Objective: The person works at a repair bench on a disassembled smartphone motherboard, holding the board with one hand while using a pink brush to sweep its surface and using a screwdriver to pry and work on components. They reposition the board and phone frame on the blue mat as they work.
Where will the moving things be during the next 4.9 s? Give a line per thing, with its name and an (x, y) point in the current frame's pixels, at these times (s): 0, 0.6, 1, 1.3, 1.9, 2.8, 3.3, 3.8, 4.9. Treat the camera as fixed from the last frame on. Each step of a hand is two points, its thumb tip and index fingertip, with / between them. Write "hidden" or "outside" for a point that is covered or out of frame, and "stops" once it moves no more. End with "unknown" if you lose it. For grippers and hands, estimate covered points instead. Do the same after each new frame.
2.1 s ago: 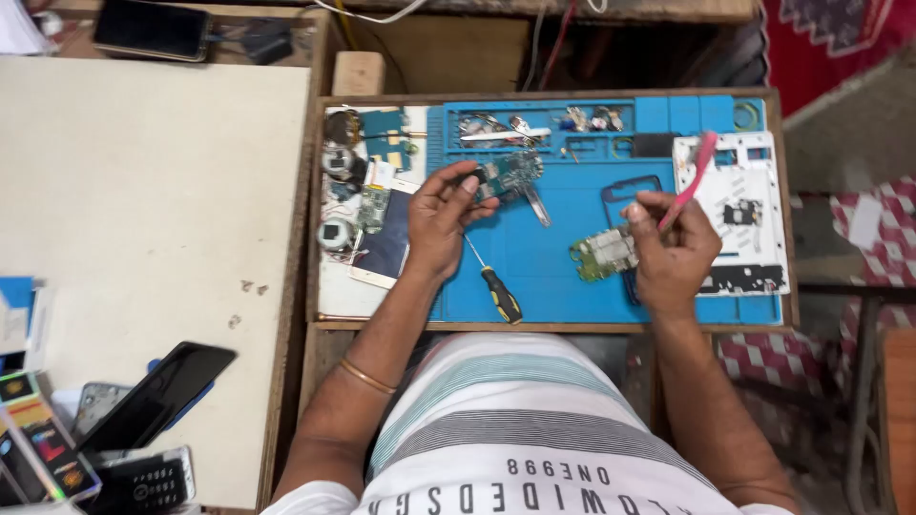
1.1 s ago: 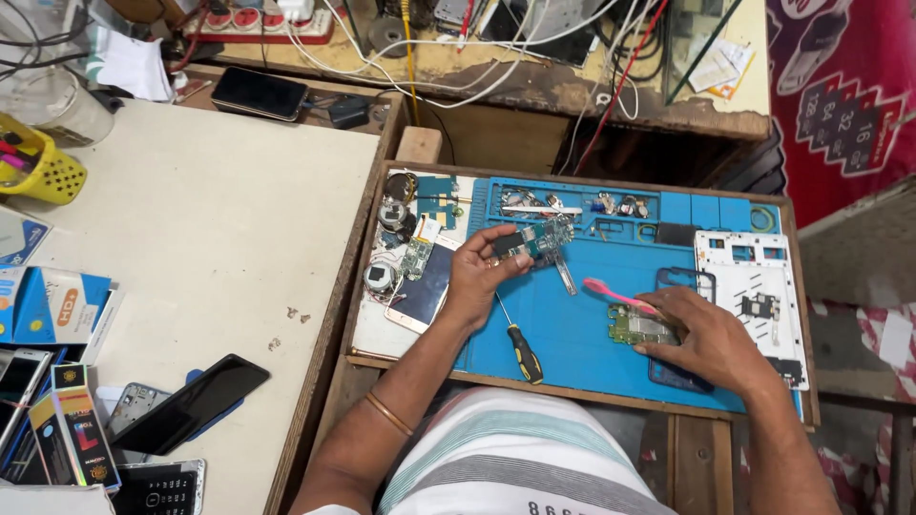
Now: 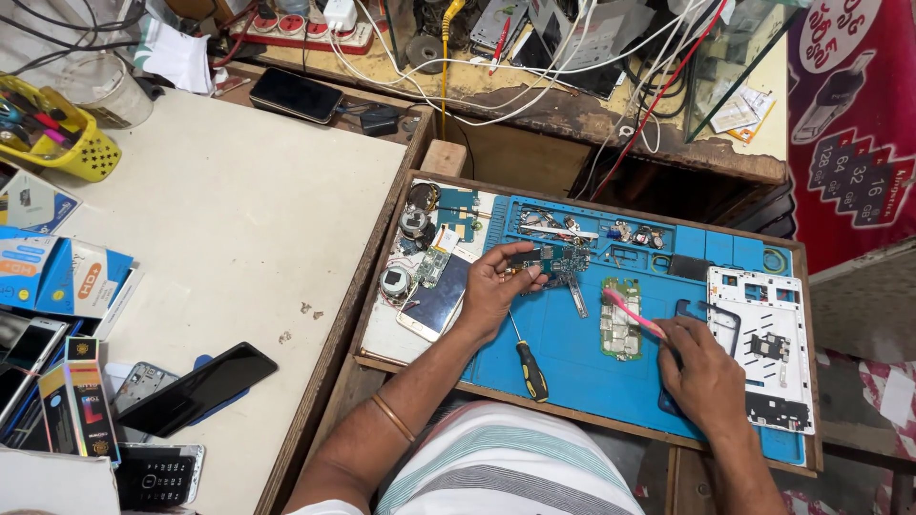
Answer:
dark teal phone motherboard: (552, 262) (546, 261) (554, 266) (546, 269) (581, 318) (588, 307) (586, 308) (579, 309) (575, 316)
pink brush: (637, 318) (576, 306) (622, 291) (598, 294) (606, 307) (615, 304) (611, 311) (602, 316) (575, 329)
left hand: (535, 270)/(532, 246) (528, 265)/(526, 244) (532, 266)/(530, 244) (530, 269)/(529, 248) (559, 312)/(568, 292) (553, 300)/(564, 283) stops
right hand: (662, 344)/(660, 322) (588, 334)/(598, 311) (628, 328)/(642, 307) (615, 328)/(614, 300) (583, 347)/(609, 307) (591, 339)/(613, 314) (588, 340)/(612, 308) (581, 341)/(603, 310) (565, 361)/(589, 306)

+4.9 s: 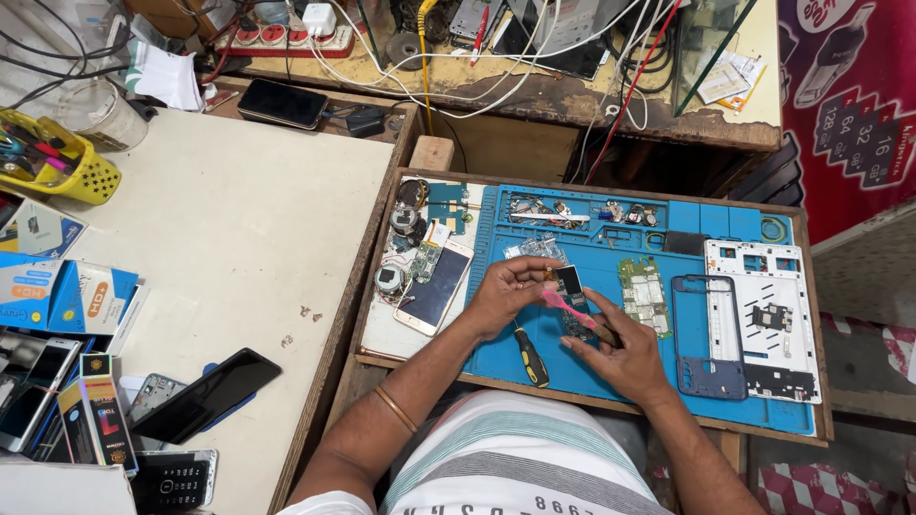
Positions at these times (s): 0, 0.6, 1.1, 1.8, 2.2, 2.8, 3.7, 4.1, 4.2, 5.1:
dark teal phone motherboard: (574, 300) (574, 301) (570, 299) (562, 279) (548, 258) (552, 263) (553, 267) (551, 261) (551, 261) (563, 269)
pink brush: (575, 313) (578, 308) (585, 306) (574, 287) (566, 286) (571, 284) (572, 283) (563, 288) (563, 289) (622, 271)
left hand: (550, 288)/(559, 265) (546, 282)/(552, 273) (546, 278)/(550, 274) (535, 269)/(537, 263) (519, 252)/(520, 250) (524, 256)/(526, 252) (529, 255)/(530, 252) (526, 254)/(527, 252) (525, 254)/(526, 253) (532, 259)/(532, 258)
right hand: (567, 347)/(587, 290) (570, 344)/(586, 293) (574, 345)/(589, 294) (595, 313)/(591, 291) (591, 314)/(586, 294) (595, 313)/(593, 292) (595, 310)/(593, 290) (590, 314)/(587, 296) (589, 315)/(587, 296) (598, 316)/(627, 277)

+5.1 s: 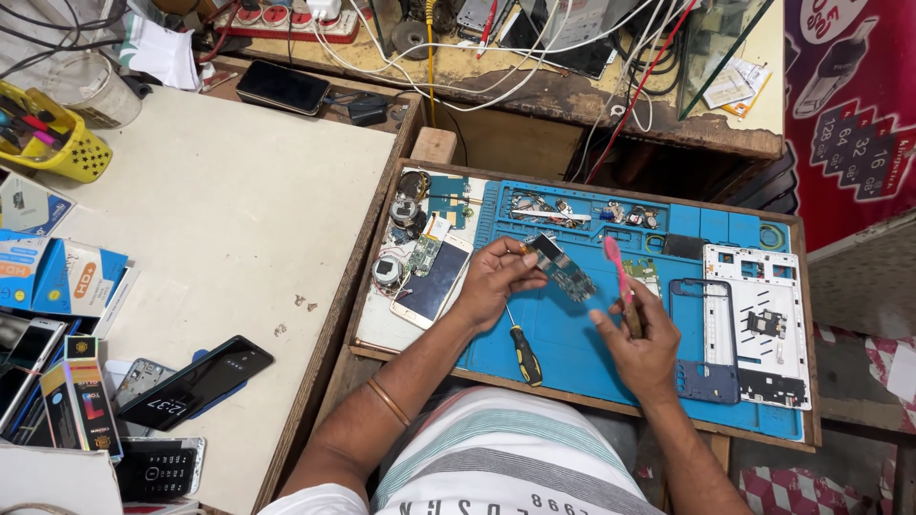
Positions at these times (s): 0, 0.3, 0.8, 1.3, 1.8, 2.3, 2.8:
dark teal phone motherboard: (561, 267) (576, 289) (579, 290) (581, 291) (581, 293) (569, 268) (546, 246)
pink brush: (620, 272) (599, 290) (608, 284) (611, 280) (608, 278) (619, 267) (587, 272)
left hand: (531, 257)/(530, 255) (545, 275)/(544, 274) (548, 291)/(559, 256) (550, 292)/(563, 263) (551, 292)/(564, 265) (539, 273)/(545, 242) (525, 259)/(525, 231)
right hand: (594, 316)/(624, 278) (580, 325)/(607, 288) (594, 319)/(613, 282) (595, 318)/(612, 281) (596, 320)/(610, 287) (606, 316)/(640, 272) (605, 309)/(604, 280)

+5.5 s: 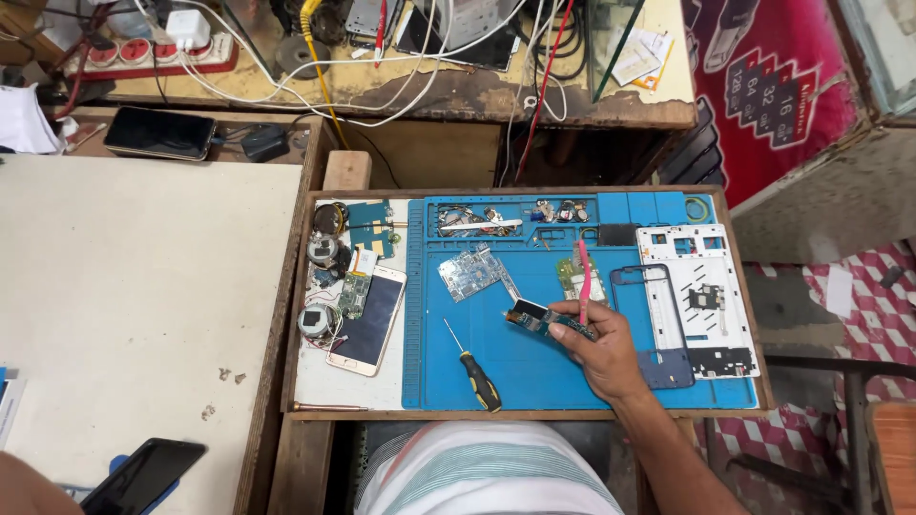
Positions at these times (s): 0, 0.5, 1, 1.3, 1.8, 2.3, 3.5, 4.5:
dark teal phone motherboard: (547, 320) (549, 319) (555, 310) (548, 311) (510, 298) (449, 233) (485, 257) (496, 263)
pink brush: (585, 282) (593, 274) (595, 281) (587, 267) (533, 264) (523, 300) (524, 315) (524, 315)
black and yellow screwdriver: (475, 375) (475, 375) (475, 375) (475, 375) (475, 375) (475, 375) (535, 364) (532, 331)
right hand: (554, 330)/(551, 311) (558, 330)/(556, 309) (565, 321)/(562, 298) (557, 323)/(559, 288) (511, 309)/(516, 270) (559, 311)/(558, 291) (524, 369)/(545, 353) (519, 330)/(525, 302)

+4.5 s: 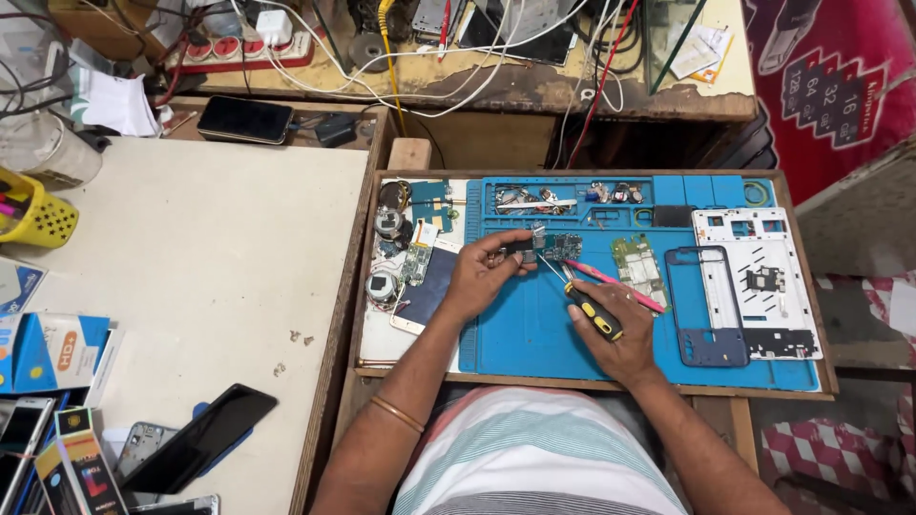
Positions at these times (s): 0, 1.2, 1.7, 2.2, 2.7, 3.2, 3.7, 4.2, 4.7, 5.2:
dark teal phone motherboard: (547, 248) (546, 255) (536, 249) (557, 270) (559, 277) (560, 283) (547, 260) stops
black and yellow screwdriver: (588, 306) (598, 308) (605, 302) (624, 289) (619, 293) (622, 296) (624, 308) (614, 316) stops
left hand: (520, 256)/(530, 233) (521, 264)/(526, 249) (516, 257)/(518, 236) (531, 273)/(537, 252) (535, 282)/(543, 260) (538, 287)/(546, 266) (528, 269)/(535, 247) stops
right hand: (571, 310)/(578, 282) (579, 311)/(585, 285) (590, 306)/(594, 282) (599, 292)/(609, 265) (596, 293)/(600, 271) (596, 293)/(602, 272) (603, 305)/(610, 280) (594, 310)/(599, 288) stops

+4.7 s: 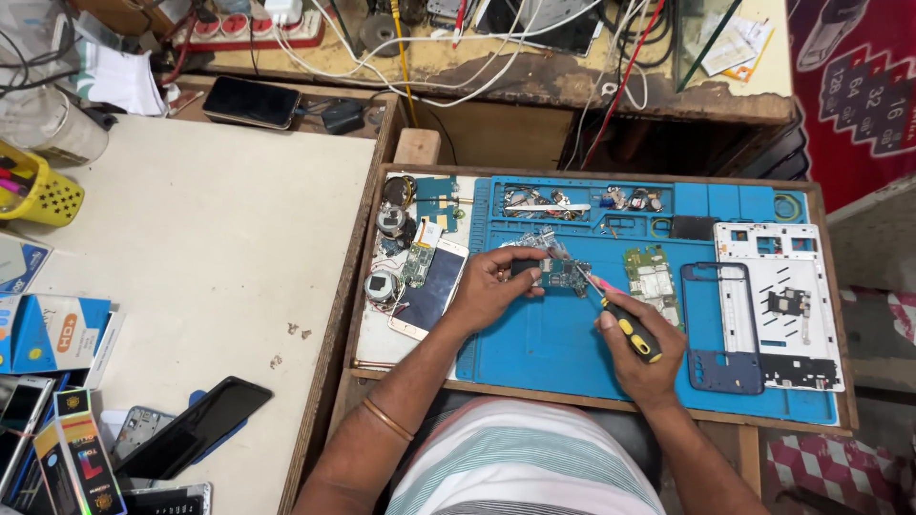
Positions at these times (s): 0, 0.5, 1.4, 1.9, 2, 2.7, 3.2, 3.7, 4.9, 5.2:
dark teal phone motherboard: (552, 273) (554, 267) (557, 270) (556, 269) (555, 269) (547, 257) (550, 263) (550, 263) (563, 293) (563, 294)
black and yellow screwdriver: (624, 326) (623, 320) (614, 323) (605, 323) (605, 323) (611, 326) (612, 322) (625, 319) (619, 318) (614, 319)
left hand: (536, 273)/(545, 255) (538, 271)/(547, 251) (540, 276)/(548, 254) (539, 275)/(546, 254) (538, 275)/(545, 253) (532, 264)/(535, 243) (533, 267)/(540, 246) (533, 267)/(537, 242) (542, 290)/(549, 271) (542, 292)/(551, 270)
right hand: (606, 316)/(611, 293) (602, 314)/(607, 290) (591, 317)/(598, 292) (582, 321)/(587, 294) (581, 322)/(586, 294) (588, 321)/(591, 298) (590, 317)/(592, 294) (602, 311)/(606, 289) (587, 317)/(600, 285) (575, 326)/(594, 285)

